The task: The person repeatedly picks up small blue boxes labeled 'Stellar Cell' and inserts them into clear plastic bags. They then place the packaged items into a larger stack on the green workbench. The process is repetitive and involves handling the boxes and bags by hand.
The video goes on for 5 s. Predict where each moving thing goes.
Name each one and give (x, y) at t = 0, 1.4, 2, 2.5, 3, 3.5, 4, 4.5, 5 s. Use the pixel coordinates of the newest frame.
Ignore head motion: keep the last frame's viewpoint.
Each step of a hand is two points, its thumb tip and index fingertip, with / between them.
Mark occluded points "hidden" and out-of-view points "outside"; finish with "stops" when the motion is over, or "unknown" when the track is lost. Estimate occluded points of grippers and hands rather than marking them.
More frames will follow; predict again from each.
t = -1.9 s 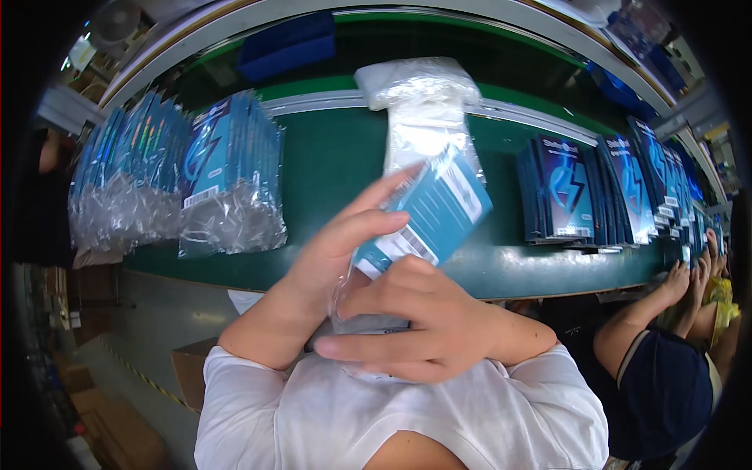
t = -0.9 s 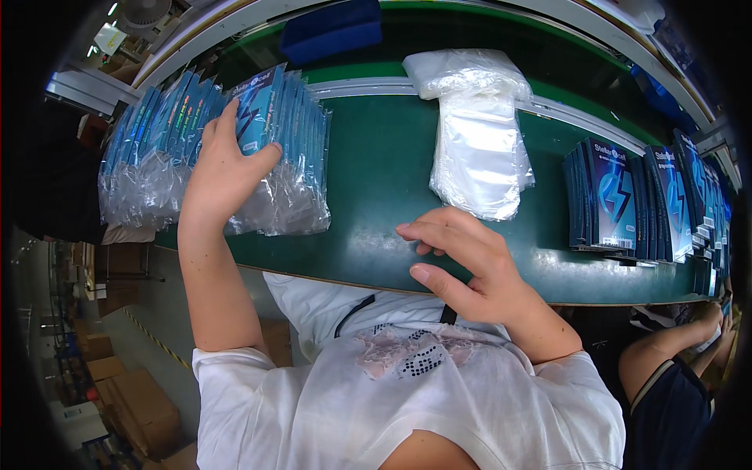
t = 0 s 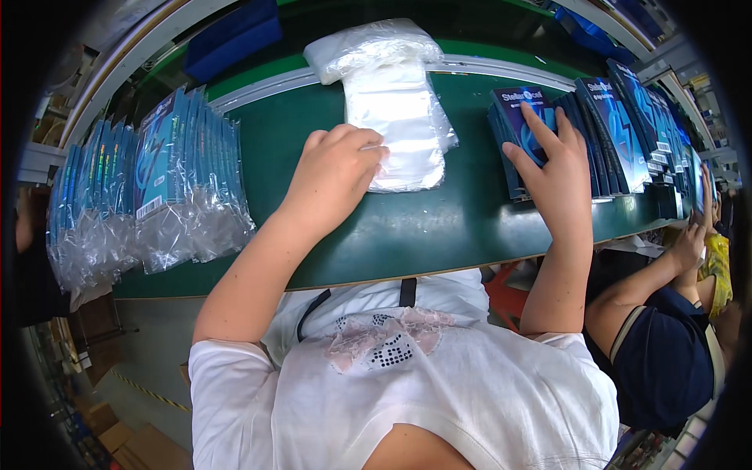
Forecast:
blue Stellar Cell box: (529, 132) (416, 184) (483, 142) (144, 120) (158, 142) (161, 151) (174, 146) (161, 156) (153, 158)
clear plastic bag: (394, 135) (411, 141) (470, 179) (155, 149) (159, 167) (162, 176) (179, 171) (166, 180) (157, 179)
left hand: (374, 168)/(385, 156) (380, 171)/(375, 150) (398, 208)/(426, 200) (172, 160)/(150, 115) (163, 156)/(134, 137) (124, 162)/(169, 143) (135, 133)/(182, 123) (145, 251)/(184, 229) (146, 202)/(177, 180)
right hand: (513, 146)/(528, 109) (438, 177)/(445, 183) (500, 194)/(495, 169) (381, 301)/(335, 266) (343, 233)/(324, 184) (203, 103)/(237, 118) (197, 86)/(228, 124) (181, 51)/(214, 88) (156, 85)/(180, 120)

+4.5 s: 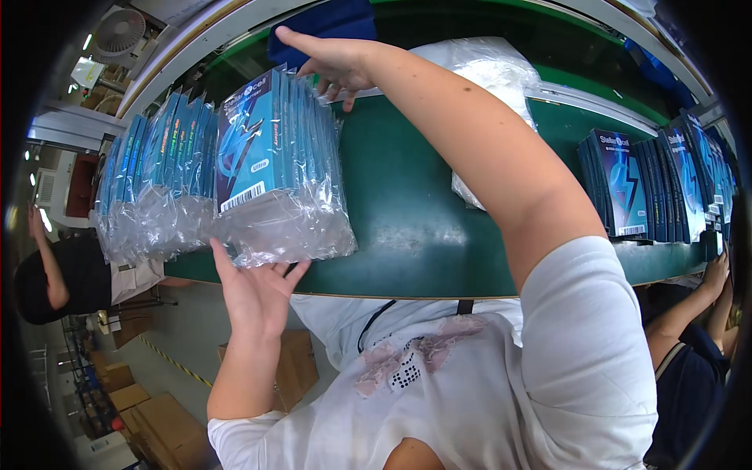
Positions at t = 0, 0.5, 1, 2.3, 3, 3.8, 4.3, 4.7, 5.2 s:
blue Stellar Cell box: (620, 182) (620, 182) (620, 182) (508, 253) (514, 204) (607, 154) (250, 77) (243, 116) (236, 132)
blue Stellar Cell box: hidden hidden hidden (624, 182) (624, 182) (624, 182) (624, 182) (624, 182) (608, 172)
clear plastic bag: hidden hidden hidden (503, 141) (509, 156) (586, 185) (260, 120) (242, 145) (233, 161)
stack of bagged blue boxes: (284, 170) (278, 166) (281, 169) (325, 174) stops
left hand: (217, 237)/(262, 219) (225, 187)/(261, 168) (215, 211)/(243, 205) (473, 176)/(486, 168) (480, 200)/(492, 188) (535, 248)/(545, 234) (290, 148)/(256, 88) (268, 136)/(221, 106) (460, 205)/(478, 173)
right hand: (275, 34)/(302, 78) (244, 65)/(262, 106) (357, 108)/(339, 148) (530, 227)/(495, 188) (533, 186)/(534, 174) (597, 233)/(609, 218) (515, 313)/(502, 276) (541, 262)/(537, 229) (584, 180)/(608, 148)

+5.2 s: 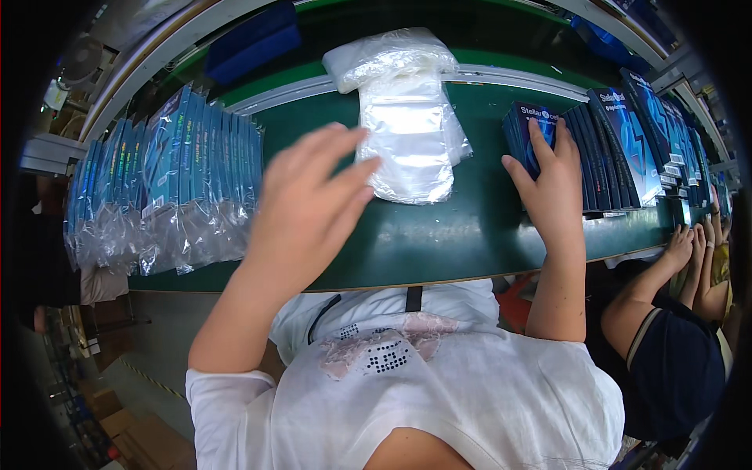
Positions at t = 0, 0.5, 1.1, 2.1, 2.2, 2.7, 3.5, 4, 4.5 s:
blue Stellar Cell box: (162, 147) (162, 147) (162, 147) (179, 146) (176, 150) (181, 148) (184, 140) (166, 148) (155, 160)
blue Stellar Cell box: (541, 147) (533, 148) (434, 248) (363, 254) (343, 256) (349, 268) (349, 268) (349, 268) (350, 274)
clear plastic bag: (162, 173) (162, 173) (162, 173) (180, 173) (176, 177) (181, 175) (186, 168) (163, 178) (151, 189)
left hand: (357, 194)/(372, 160) (374, 170)/(388, 158) (379, 157)/(384, 149) (166, 133)/(174, 134) (147, 133)/(169, 132) (153, 136)/(196, 122) (164, 122)/(206, 113) (145, 132)/(195, 120) (196, 277)/(201, 255)
right hand: (511, 157)/(538, 122) (515, 157)/(533, 122) (446, 210)/(414, 178) (365, 246)/(360, 202) (351, 243)/(348, 198) (221, 99)/(252, 124) (214, 99)/(254, 136) (222, 100)/(248, 137) (350, 308)/(330, 263)

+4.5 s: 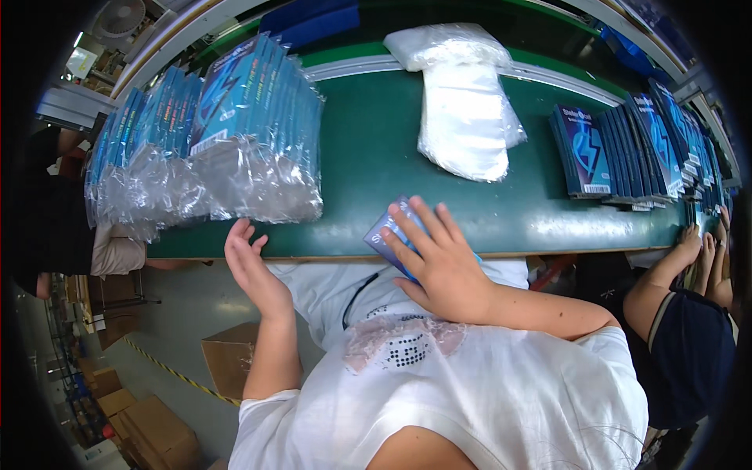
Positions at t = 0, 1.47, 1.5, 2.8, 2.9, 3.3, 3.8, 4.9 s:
blue Stellar Cell box: (411, 241) (476, 189) (474, 187) (501, 141) (475, 117) (214, 87) (227, 80) (224, 90)
clear plastic bag: hidden (471, 100) (472, 100) (491, 161) (464, 146) (213, 118) (225, 110) (217, 118)
left hand: (235, 239)/(240, 218) (416, 125)/(417, 118) (417, 125)/(418, 120) (483, 146)/(511, 165) (456, 146)/(465, 132) (239, 107)/(204, 84) (261, 107)/(223, 65) (166, 153)/(190, 114)
right hand: (403, 280)/(389, 230) (477, 168)/(461, 137) (477, 169)/(466, 137) (478, 214)/(468, 194) (442, 258)/(420, 223) (421, 217)/(403, 155) (261, 18)/(258, 36) outside/(249, 51)

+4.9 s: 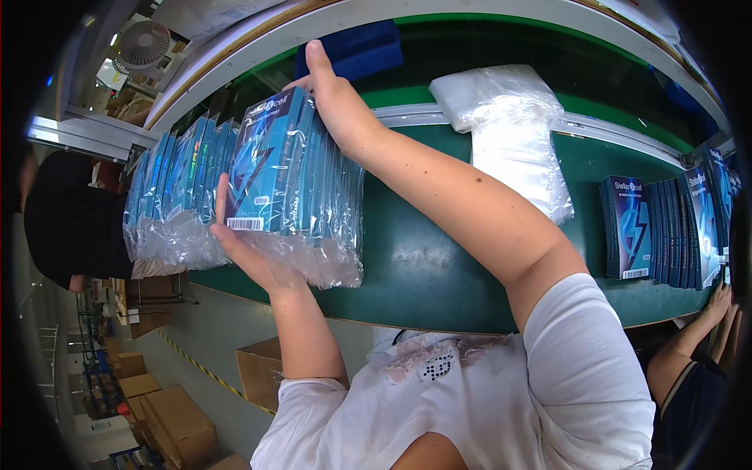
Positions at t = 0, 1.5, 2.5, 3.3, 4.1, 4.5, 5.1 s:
blue Stellar Cell box: (630, 227) (611, 245) (516, 274) (510, 247) (523, 257) (238, 146) (253, 151)
clear plastic bag: hidden (504, 191) (510, 173) (510, 194) (500, 272) (245, 179) (251, 183)
left hand: (204, 226)/(227, 175) (480, 225)/(491, 217) (485, 213)/(487, 206) (520, 231)/(514, 202) (473, 301)/(496, 264) (258, 186)/(232, 136) (171, 161)/(225, 130)
right hand: (317, 47)/(286, 99) (609, 246)/(627, 198) (526, 267)/(523, 215) (530, 255)/(535, 249) (444, 376)/(430, 342) (443, 335)/(433, 284) (376, 137)/(381, 118)

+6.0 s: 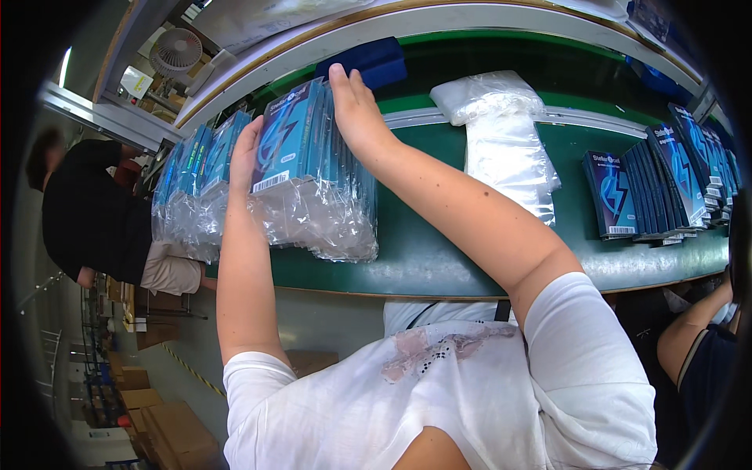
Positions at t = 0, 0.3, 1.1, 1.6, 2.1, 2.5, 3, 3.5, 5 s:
blue Stellar Cell box: (612, 194) (612, 194) (612, 194) (612, 194) (612, 194) (612, 194) (612, 194) (605, 192) (525, 267)
left hand: (257, 122)/(274, 116) (259, 123)/(268, 114) (276, 129)/(318, 130) (272, 118)/(312, 119) (269, 114)/(308, 114) (219, 193)/(260, 162) (230, 159)/(251, 128) (482, 236)/(490, 216) (492, 214)/(495, 206)
right hand: (334, 68)/(358, 73) (325, 70)/(329, 83) (351, 137)/(371, 160) (335, 137)/(369, 168) (353, 151)/(374, 175) (385, 84)/(374, 93) (358, 50)/(345, 59) (577, 213)/(599, 172) (536, 247)/(510, 219)

